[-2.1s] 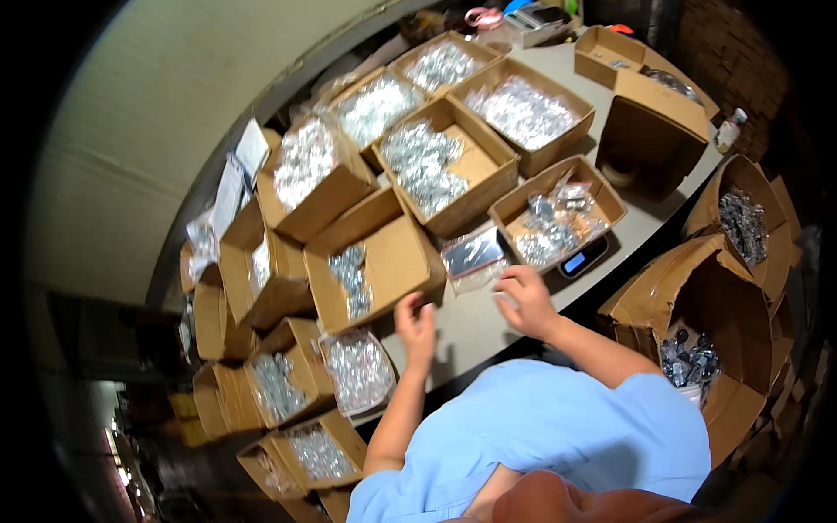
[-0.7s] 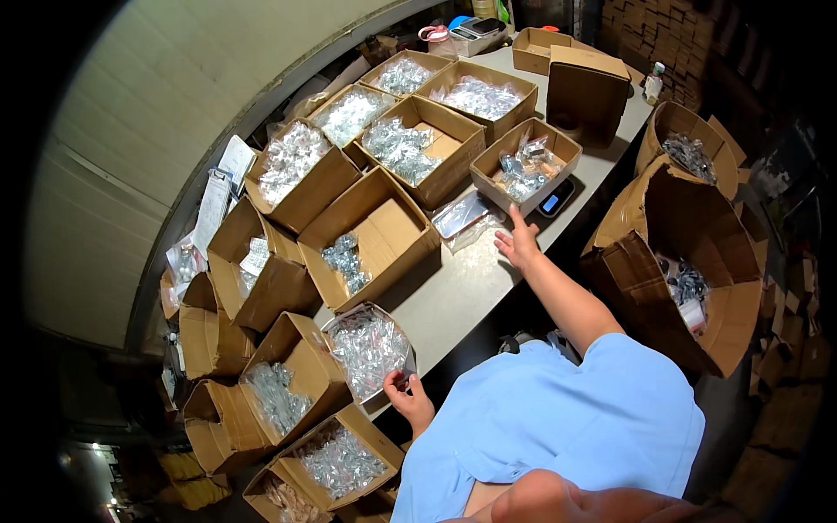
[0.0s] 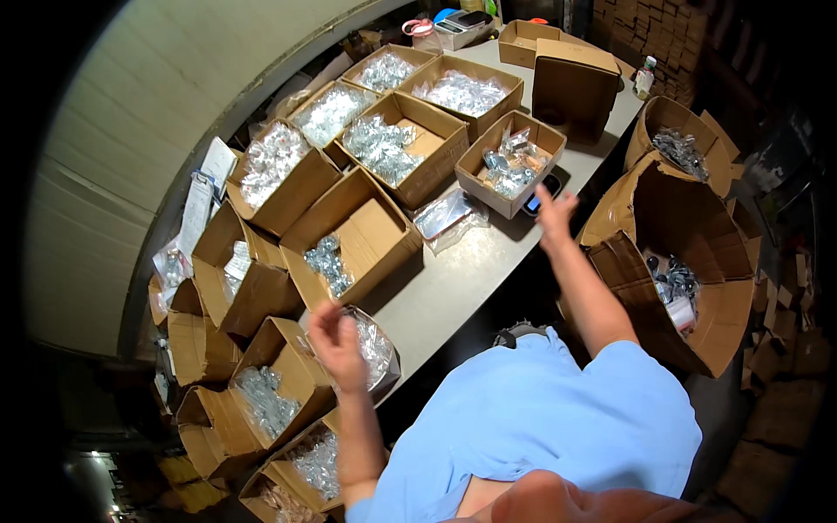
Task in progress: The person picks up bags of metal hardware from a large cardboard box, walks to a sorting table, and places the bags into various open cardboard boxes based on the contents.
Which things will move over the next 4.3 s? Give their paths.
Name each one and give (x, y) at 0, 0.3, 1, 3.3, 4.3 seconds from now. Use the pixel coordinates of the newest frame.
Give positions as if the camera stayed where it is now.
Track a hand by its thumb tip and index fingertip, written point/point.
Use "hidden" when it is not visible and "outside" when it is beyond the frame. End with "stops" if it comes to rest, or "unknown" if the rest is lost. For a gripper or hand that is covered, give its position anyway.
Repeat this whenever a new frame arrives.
left hand: (353, 324)/(334, 308) (425, 402)/(480, 311) (606, 89)/(609, 77) unknown
right hand: (539, 188)/(565, 192) (606, 131)/(624, 132) (569, 131)/(576, 141) (571, 57)/(562, 55) (503, 186)/(501, 184)

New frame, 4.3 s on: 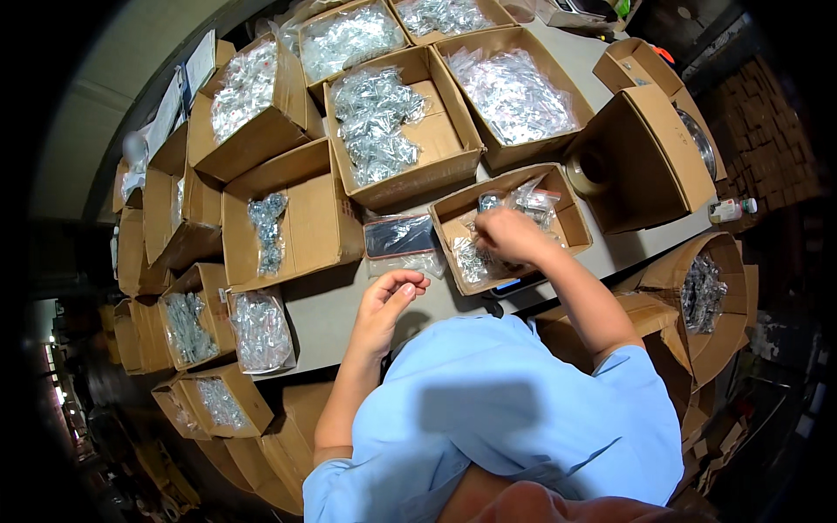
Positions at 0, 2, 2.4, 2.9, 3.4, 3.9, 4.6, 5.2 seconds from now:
clear bag of small silver screws: (471, 260) (410, 287) (427, 301) (416, 292) (416, 298) (397, 305) (402, 309) (416, 305)
clear bag of flat metal plates: (490, 203) (490, 203) (490, 203) (490, 203) (487, 212) (487, 217) (419, 282) hidden
left hand: (410, 285)/(419, 276) (388, 264)/(402, 264) (408, 283)/(433, 255) (398, 276)/(417, 270) (397, 282)/(414, 277) (377, 291)/(401, 292) (371, 302)/(404, 282) (397, 288)/(433, 258)
right hand: (486, 247)/(487, 241) (477, 245)/(476, 240) (450, 275)/(452, 262) (495, 216)/(502, 208) (479, 216)/(479, 201) (499, 226)/(493, 206) (494, 210)/(489, 203) (441, 293)/(439, 277)

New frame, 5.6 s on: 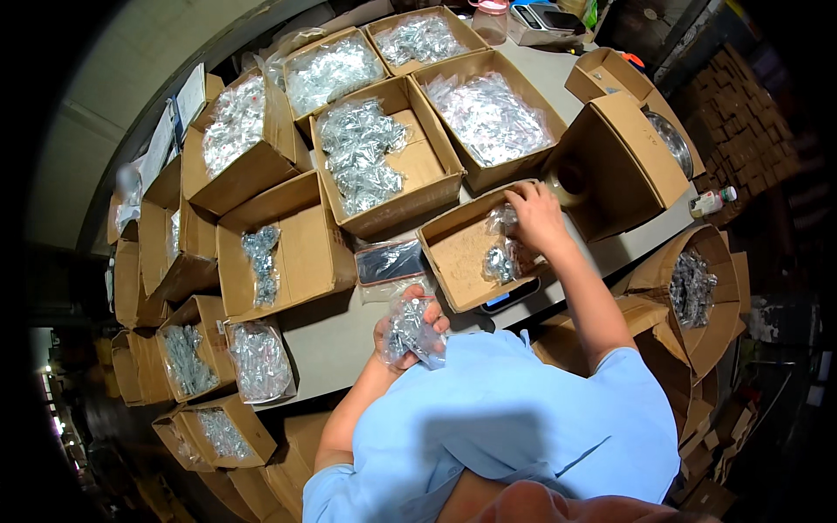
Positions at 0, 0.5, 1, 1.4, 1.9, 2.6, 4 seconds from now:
clear bag of small metal fittings: (504, 220) (470, 265) (468, 289) (442, 306) (443, 310) (414, 335) hidden
red-striped zip bag of metal brackets: (517, 219) (517, 219) (517, 219) (517, 219) (517, 219) (511, 221) (428, 346)
left hand: (386, 323)/(419, 292) (370, 315)/(414, 274) (371, 321)/(414, 280) (372, 322)/(413, 282) (371, 323)/(415, 285) (370, 321)/(419, 288) (360, 320)/(407, 298)
right hand: (514, 217)/(512, 197) (483, 247)/(470, 241) (478, 278)/(470, 285) (467, 306)/(452, 311) (474, 307)/(448, 307) (523, 217)/(526, 214) (480, 263)/(484, 248)

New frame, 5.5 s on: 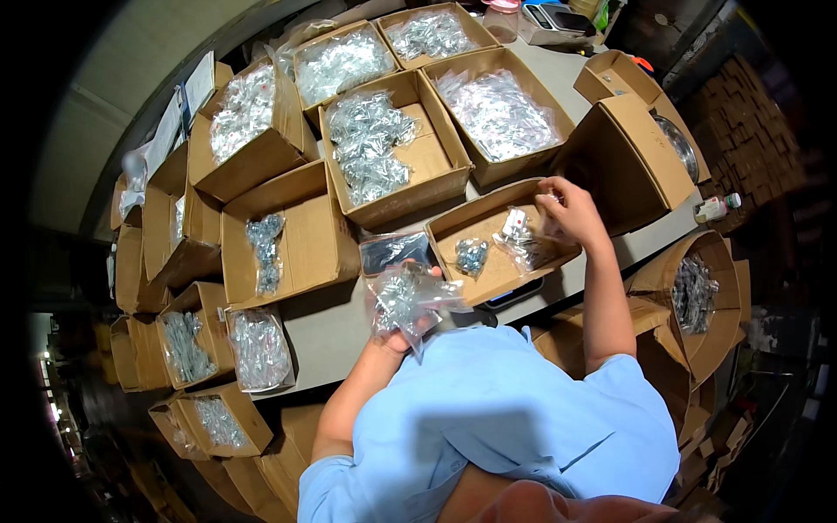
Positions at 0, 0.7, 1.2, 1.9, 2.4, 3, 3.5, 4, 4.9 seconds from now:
clear bag of small silver screws: (399, 301) (498, 257) (498, 257) (498, 257) hidden hidden hidden hidden hidden
red-striped zip bag of metal brackets: (435, 295) (488, 227) (488, 227) (488, 227) (488, 227) (488, 227) (488, 227) (487, 221) (468, 231)
left hand: (370, 280)/(412, 262) (393, 255)/(394, 232) (393, 325)/(381, 311) unknown
right hand: (541, 198)/(544, 184) (575, 228)/(580, 219) (576, 222)/(581, 215) (579, 228)/(583, 221) (759, 491)/(769, 456) (760, 465)/(759, 437) (716, 352)/(683, 335) (487, 226)/(502, 218) (464, 244)/(476, 219)

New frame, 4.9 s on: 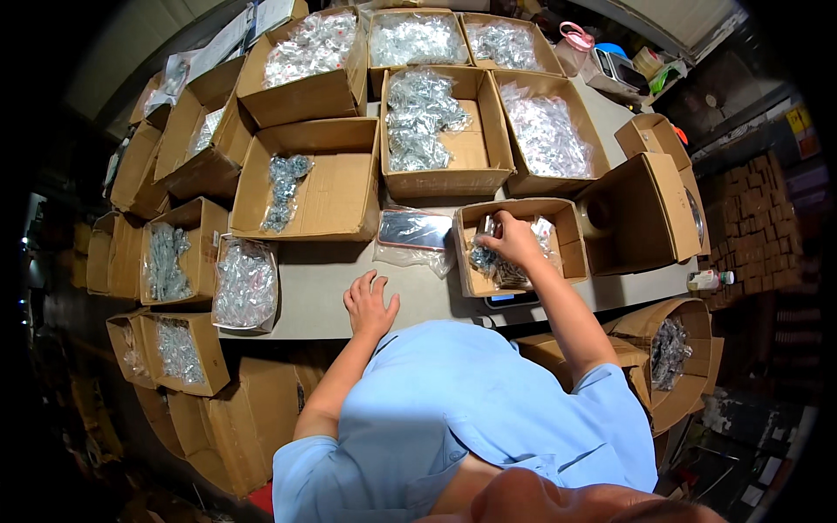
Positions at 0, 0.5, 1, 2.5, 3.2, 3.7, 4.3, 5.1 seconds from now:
clear bag of flat metal plates: hidden hidden hidden (531, 252) (485, 281) (490, 283) (496, 281) (543, 242)
red-striped zip bag of metal brackets: (489, 229) (497, 231) (485, 273) (499, 223) stops
left hand: (395, 298)/(384, 281) (397, 289)/(390, 277) (487, 298)/(481, 254) (514, 265)/(512, 239) (477, 291)/(467, 273) (473, 295)/(467, 273) (464, 283)/(472, 269) (421, 262)/(422, 257)
right hand: (482, 240)/(498, 221) (502, 228)/(507, 228) (503, 298)/(504, 294) (558, 237)/(560, 230) (507, 298)/(519, 273) (509, 303)/(510, 278) (515, 298)/(510, 271) (567, 237)/(566, 233)

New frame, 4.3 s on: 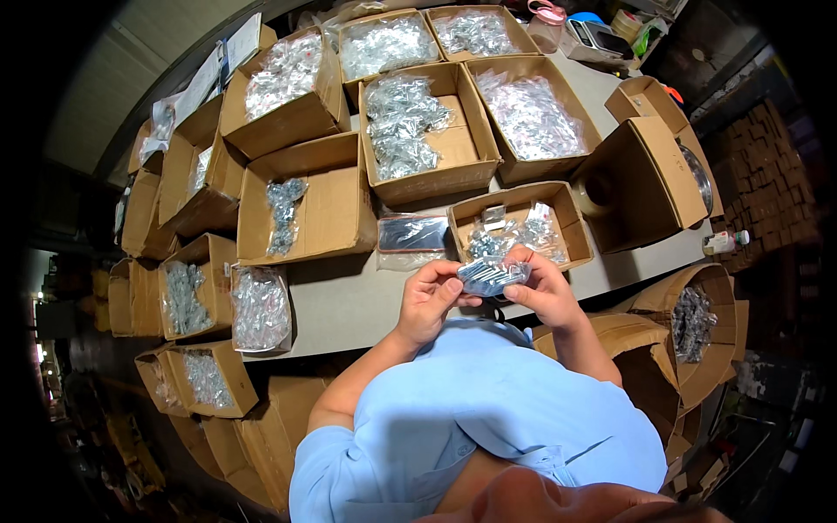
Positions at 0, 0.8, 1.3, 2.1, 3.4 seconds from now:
clear bag of flat metal plates: (492, 276) (542, 228) (531, 230) hidden hidden
left hand: (455, 284)/(463, 269) (420, 266)/(420, 261) (399, 295)/(394, 295) (399, 290)/(391, 291) (314, 428)/(311, 422)
right hand: (509, 292)/(501, 265) (565, 220)/(564, 216) (603, 225)/(608, 227) (620, 275)/(622, 294) (435, 437)/(431, 427)

